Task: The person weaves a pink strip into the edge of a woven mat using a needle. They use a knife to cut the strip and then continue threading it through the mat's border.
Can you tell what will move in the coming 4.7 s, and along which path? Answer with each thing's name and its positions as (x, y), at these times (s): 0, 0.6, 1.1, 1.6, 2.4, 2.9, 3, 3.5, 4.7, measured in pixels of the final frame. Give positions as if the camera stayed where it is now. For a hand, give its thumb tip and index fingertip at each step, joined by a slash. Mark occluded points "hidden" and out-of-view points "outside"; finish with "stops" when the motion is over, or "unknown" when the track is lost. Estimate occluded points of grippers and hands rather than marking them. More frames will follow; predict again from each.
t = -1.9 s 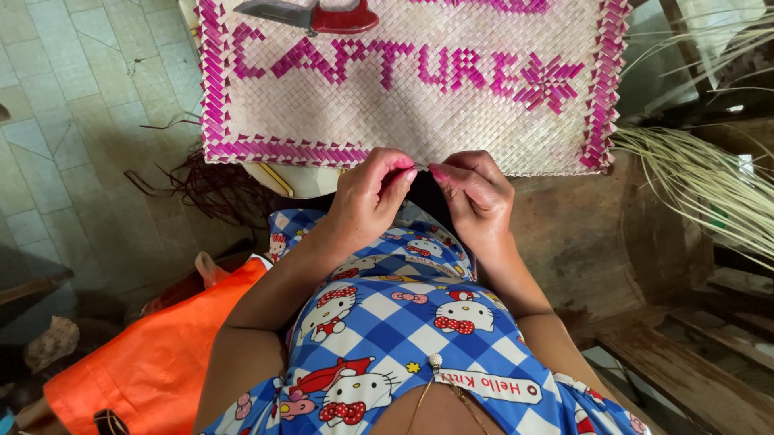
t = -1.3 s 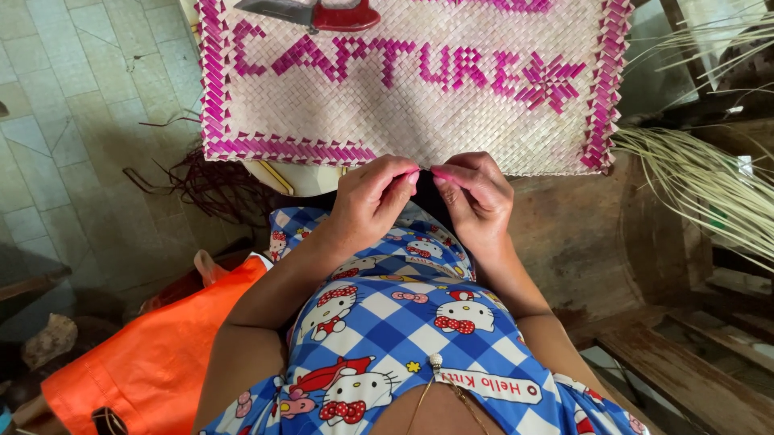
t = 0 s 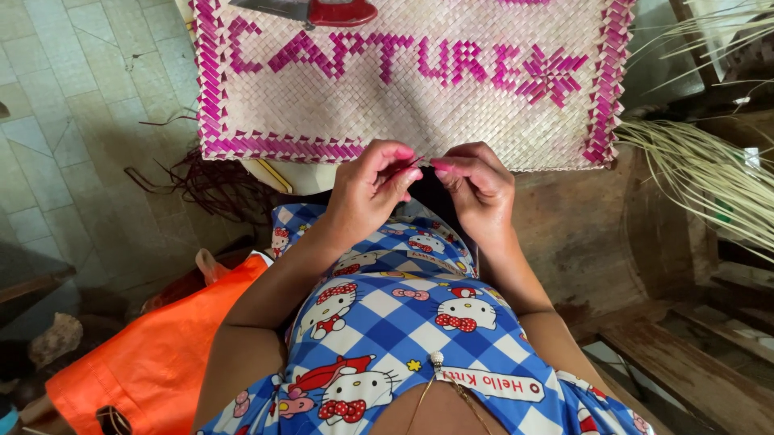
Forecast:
long pink strip: (421, 162) (425, 165) (408, 180) (417, 187) (408, 152) (411, 167) (407, 177) (424, 202) (420, 208)
long metal needle: (421, 166) hidden hidden hidden (405, 160) hidden hidden hidden hidden
left hand: (414, 173)/(411, 158) (414, 168)/(420, 159) (421, 155)/(417, 145) (429, 148)/(423, 139) (419, 166)/(403, 152) (402, 171)/(406, 172) (394, 180)/(396, 180) (412, 219)/(422, 209) (420, 209)/(418, 207)
right hand: (436, 166)/(433, 163) (433, 167)/(431, 164) (428, 159)/(428, 159) (426, 169)/(430, 166) (418, 159)/(419, 153) (411, 177)/(414, 174) (411, 185)/(410, 183) (426, 213)/(428, 224) (427, 205)/(430, 202)

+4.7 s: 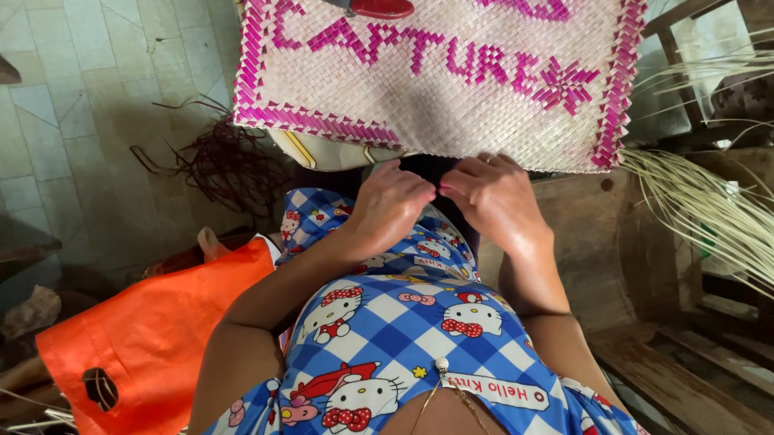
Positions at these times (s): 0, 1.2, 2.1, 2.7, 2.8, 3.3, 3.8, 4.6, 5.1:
red-handled knife: (351, 5) (351, 5) (351, 5) (351, 5) (351, 5) (351, 5) (351, 5) outside (416, 144)
long pink strip: (438, 191) (419, 152) (460, 180) (397, 180) (379, 180) (444, 153) (386, 118) (338, 84) (402, 111)
long metal needle: hidden hidden hidden hidden hidden hidden (372, 98) (326, 38) (408, 83)
left hand: (436, 192)/(435, 191) (419, 144)/(419, 139) (417, 181)/(411, 176) (382, 192)/(386, 194) (367, 190)/(367, 191) (344, 144)/(337, 154) (353, 140)/(356, 135) (331, 94)/(333, 79) (392, 121)/(392, 117)
right hand: (445, 187)/(448, 184) (429, 159)/(419, 165) (471, 187)/(465, 186) (494, 183)/(483, 177) (498, 182)/(488, 178) (485, 182)/(479, 183) (447, 81)/(439, 82) (392, 22)/(375, 10) (412, 112)/(409, 120)

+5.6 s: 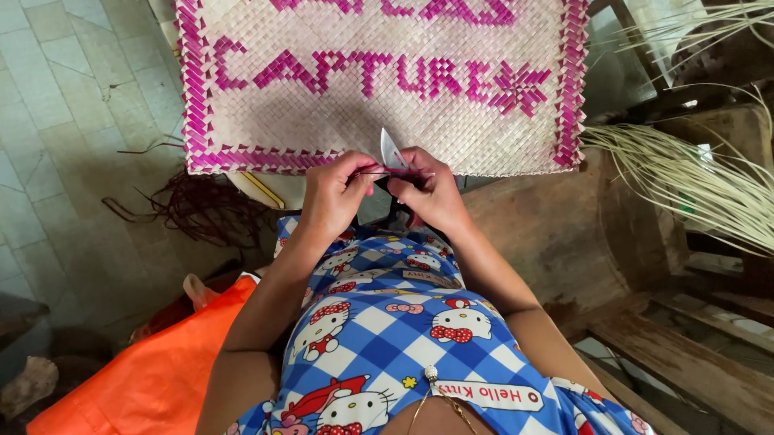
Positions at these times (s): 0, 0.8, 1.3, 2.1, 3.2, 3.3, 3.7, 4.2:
red-handled knife: (400, 175) (422, 150) (425, 177) (452, 181) (500, 167) (530, 155) (453, 125) (443, 192)
long pink strip: (377, 173) (393, 154) (412, 154) (391, 134) (401, 139) (359, 124) (390, 119) (411, 160)
long metal needle: (377, 173) (329, 25) stops
short thin pink strip: hidden (290, 203) (270, 128) stops
left hand: (380, 170)/(377, 173) (353, 77)/(320, 19) (410, 155)/(408, 160) (385, 138)/(394, 133) (377, 143)/(384, 141) (360, 127)/(363, 126) (386, 124)/(387, 124) (403, 162)/(403, 173)
right hand: (389, 178)/(390, 167) (419, 135)/(420, 148) (423, 144)/(420, 160) (457, 143)/(456, 149) (520, 122)/(511, 134) (550, 113)/(543, 139) (439, 130)/(434, 129) (436, 145)/(435, 163)

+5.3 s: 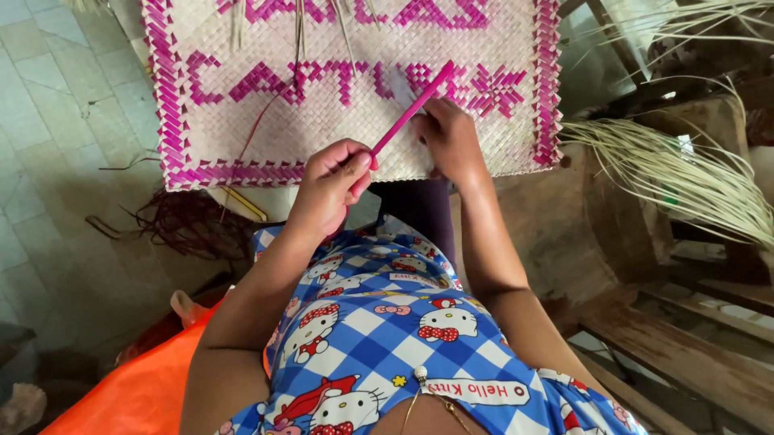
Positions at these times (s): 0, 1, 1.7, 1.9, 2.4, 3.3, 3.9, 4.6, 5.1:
red-handled knife: (418, 111) (410, 113) (433, 128) (453, 135) (473, 144) (517, 144) (448, 176) (464, 151) (460, 156)
long pink strip: (381, 144) (375, 159) (377, 170) (378, 167) (385, 170) (427, 161) (431, 155) (421, 159) (387, 202)
left hand: (369, 156)/(375, 162) (360, 172)/(369, 172) (361, 187)/(368, 191) (363, 183)/(369, 189) (370, 183)/(379, 189) (421, 163)/(427, 160) (422, 161)/(434, 153) (425, 165)/(440, 151) (418, 162)/(428, 148)
right hand: (418, 120)/(415, 110) (407, 127)/(414, 105) (423, 128)/(431, 111) (435, 134)/(438, 122) (449, 134)/(451, 144) (493, 129)/(484, 137) (450, 158)/(438, 162) (465, 152)/(454, 153) (461, 155)/(451, 165)

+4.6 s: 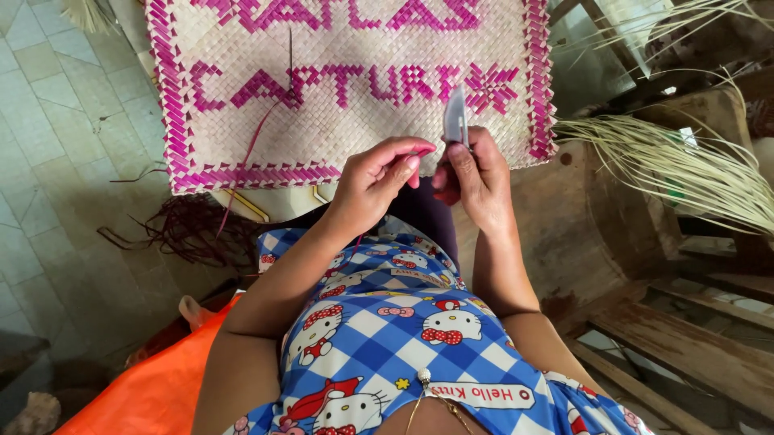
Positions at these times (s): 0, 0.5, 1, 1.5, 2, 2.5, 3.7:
red-handled knife: (456, 145) (453, 150) (447, 153) (458, 157) stops
long pink strip: (414, 153) (382, 196) (403, 168) (424, 165) stops
right hand: (457, 146)/(446, 147) (453, 149)/(444, 159) (437, 157)/(441, 163) (433, 161)/(449, 159) (436, 163)/(452, 161) (436, 167)/(451, 163) (439, 167)/(447, 168)

